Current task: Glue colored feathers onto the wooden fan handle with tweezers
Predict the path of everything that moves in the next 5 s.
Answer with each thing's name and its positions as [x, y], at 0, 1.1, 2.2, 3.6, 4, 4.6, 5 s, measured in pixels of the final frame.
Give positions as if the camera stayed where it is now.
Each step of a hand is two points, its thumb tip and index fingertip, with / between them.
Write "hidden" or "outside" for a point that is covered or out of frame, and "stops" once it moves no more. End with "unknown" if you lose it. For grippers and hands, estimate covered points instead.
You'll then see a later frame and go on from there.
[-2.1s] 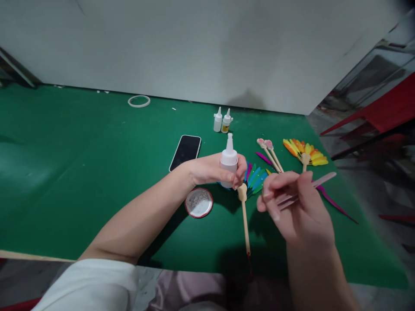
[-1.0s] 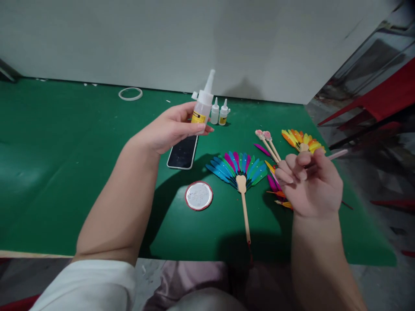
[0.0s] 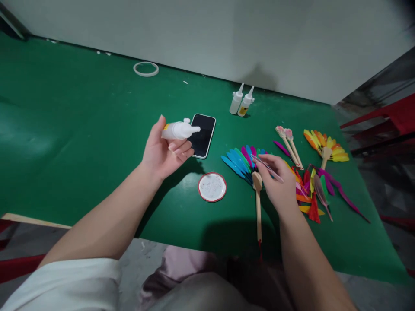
white glue bottle with yellow label: [179, 130] [175, 129] [178, 130] [236, 156] [238, 157] [243, 160] [243, 160]
pink tweezers: [268, 168] [232, 198] [232, 200] [344, 216] [363, 227] [359, 229] [362, 231]
left hand: [162, 109]/[182, 134] [153, 106]/[179, 132] [154, 108]/[177, 132] [228, 132]/[235, 149] [224, 118]/[235, 149] [231, 120]/[235, 152] [236, 125]/[234, 154]
right hand: [256, 165]/[256, 158] [226, 197]/[220, 200] [225, 200]/[223, 204] [307, 208]/[334, 203] [320, 215]/[355, 214] [311, 217]/[351, 214] [314, 219]/[355, 217]

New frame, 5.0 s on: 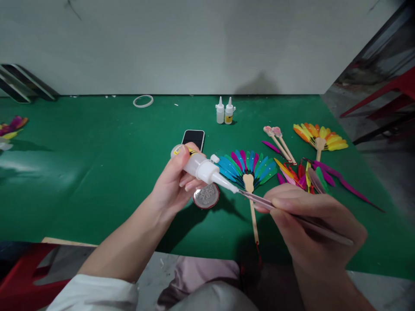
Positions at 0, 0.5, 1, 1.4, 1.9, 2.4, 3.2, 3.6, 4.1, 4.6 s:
white glue bottle with yellow label: [204, 168] [203, 168] [203, 168] [203, 168] [203, 168] [207, 171] [216, 113] [223, 123] [222, 129] [222, 129]
pink tweezers: [295, 217] [292, 216] [289, 217] [288, 213] [289, 213] [291, 209] [288, 156] [253, 162] [250, 164] [250, 165]
left hand: [189, 142]/[198, 164] [189, 143]/[196, 164] [187, 141]/[197, 163] [187, 143]/[197, 162] [187, 143]/[198, 163] [197, 156]/[207, 164] [223, 126]/[199, 93] [226, 135]/[214, 100] [229, 133]/[217, 97] [230, 157]/[238, 162]
right hand: [267, 211]/[280, 204] [265, 211]/[278, 204] [262, 213]/[273, 205] [262, 211]/[272, 204] [264, 211]/[276, 202] [269, 204]/[279, 199] [274, 152]/[276, 152] [244, 161]/[244, 164] [243, 164]/[243, 166] [243, 165]/[242, 165]

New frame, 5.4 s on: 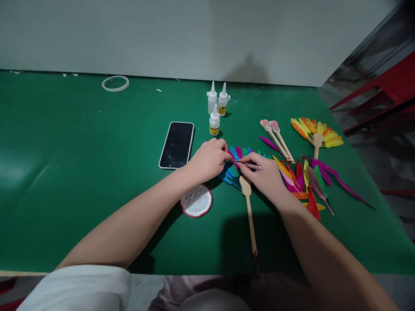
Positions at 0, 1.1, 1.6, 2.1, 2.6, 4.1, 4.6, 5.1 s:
pink tweezers: [248, 165] [269, 158] [291, 184] [248, 205] [265, 205] hidden [263, 150] [253, 157]
blue and purple feather fan: [244, 181] [244, 181] [244, 181] [244, 179] [260, 172] [279, 108] stops
red-rimmed dish of sequins: [196, 200] [196, 200] [196, 200] [196, 200] [196, 200] [196, 200] [196, 200] [207, 191]
left hand: [224, 156]/[233, 161] [230, 155]/[232, 151] [213, 140]/[206, 141] [165, 183]/[164, 184] [163, 181]/[162, 179] [165, 181]/[161, 180] [171, 192]/[168, 176] [214, 195]/[204, 168]
right hand: [240, 165]/[239, 165] [258, 154]/[258, 156] [278, 177]/[274, 189] [245, 202]/[249, 206] [261, 199]/[262, 203] [282, 119]/[284, 126] [259, 151]/[255, 152] [256, 161]/[247, 154]

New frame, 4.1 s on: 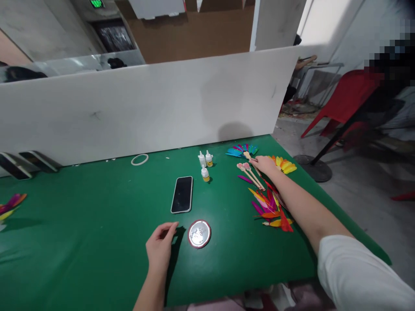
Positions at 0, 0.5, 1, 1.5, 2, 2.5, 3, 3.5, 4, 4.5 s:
pink tweezers: hidden [240, 186] [235, 192] [226, 169] [230, 168] stops
red-rimmed dish of sequins: [200, 233] [200, 233] [207, 225] [221, 184] [223, 180] stops
wooden fan handle with red tassel: [250, 176] [250, 176] [250, 176] [250, 176] [250, 176] [251, 185] [251, 178] [230, 191] [223, 213] [235, 231]
wooden fan handle with red tassel: [255, 175] [255, 175] [255, 175] [255, 175] [255, 175] [256, 185] [256, 178] [257, 181] [258, 188] [258, 188]
left hand: [176, 223]/[173, 224] [181, 230]/[178, 218] [212, 228]/[202, 208] [224, 189]/[219, 174] [230, 182]/[224, 170] [237, 191]/[239, 184] [241, 182]/[239, 176] [234, 173]/[236, 173] [219, 189]/[230, 195] [241, 204]/[250, 220]
right hand: [250, 161]/[255, 164] [238, 187]/[238, 188] [239, 194]/[233, 190] [224, 173]/[226, 168] [252, 180]/[254, 178] [258, 196]/[258, 192] [257, 190]/[260, 186] [258, 187]/[259, 186] [243, 200]/[240, 194] [247, 206]/[245, 208]

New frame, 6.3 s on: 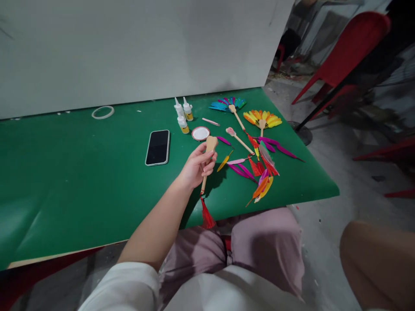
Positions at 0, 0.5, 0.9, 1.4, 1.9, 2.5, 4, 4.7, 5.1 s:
wooden fan handle with red tassel: [207, 162] [207, 164] [242, 195] [231, 193] [185, 179] [206, 165] [181, 175] [192, 177] [195, 177]
long dusty pink feather: [267, 157] [267, 157] [267, 157] [277, 164] [282, 152] [265, 165] [246, 164] [206, 165] [206, 165]
bunch of multicolored feathers: [255, 181] [255, 181] [257, 178] [248, 175] [208, 161] [206, 150] [200, 156] stops
long magenta feathers: [274, 146] [274, 146] [274, 146] [273, 142] [278, 126] [246, 137] [236, 138] [235, 133] [238, 134]
left hand: [216, 154]/[217, 145] [218, 154]/[218, 146] [272, 199]/[274, 185] [253, 196]/[251, 187] [206, 177]/[209, 171] [225, 162]/[225, 158] [200, 171]/[203, 169] [210, 174]/[213, 167] [213, 176]/[217, 168]

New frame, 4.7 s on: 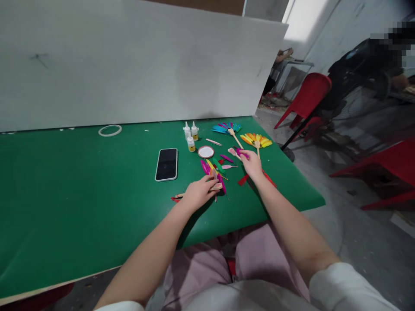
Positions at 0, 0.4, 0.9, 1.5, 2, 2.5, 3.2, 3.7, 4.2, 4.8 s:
wooden fan handle with red tassel: [200, 192] [203, 192] [202, 189] [197, 192] [193, 179] [197, 181] [201, 186] [203, 187] [205, 189] [207, 191]
long dusty pink feather: [215, 180] [215, 180] [215, 180] [215, 180] [215, 180] [219, 183] [230, 161] [235, 160] [247, 161] [247, 166]
long magenta feathers: [240, 152] [242, 152] [241, 148] [213, 158] stops
left hand: [218, 189]/[218, 182] [220, 190]/[222, 183] [213, 184]/[215, 178] [217, 186]/[207, 192] [204, 168]/[203, 172] [204, 169]/[200, 170] [216, 179]/[210, 177] [214, 179]/[213, 180] [206, 172]/[216, 182] [209, 174]/[214, 183]
right hand: [240, 156]/[236, 154] [242, 156]/[238, 155] [241, 154]/[236, 154] [244, 174]/[239, 171] [220, 165]/[226, 169] [214, 177]/[219, 178] [231, 158]/[233, 163] [217, 173]/[220, 181] [224, 168]/[225, 175] [223, 171]/[224, 177]

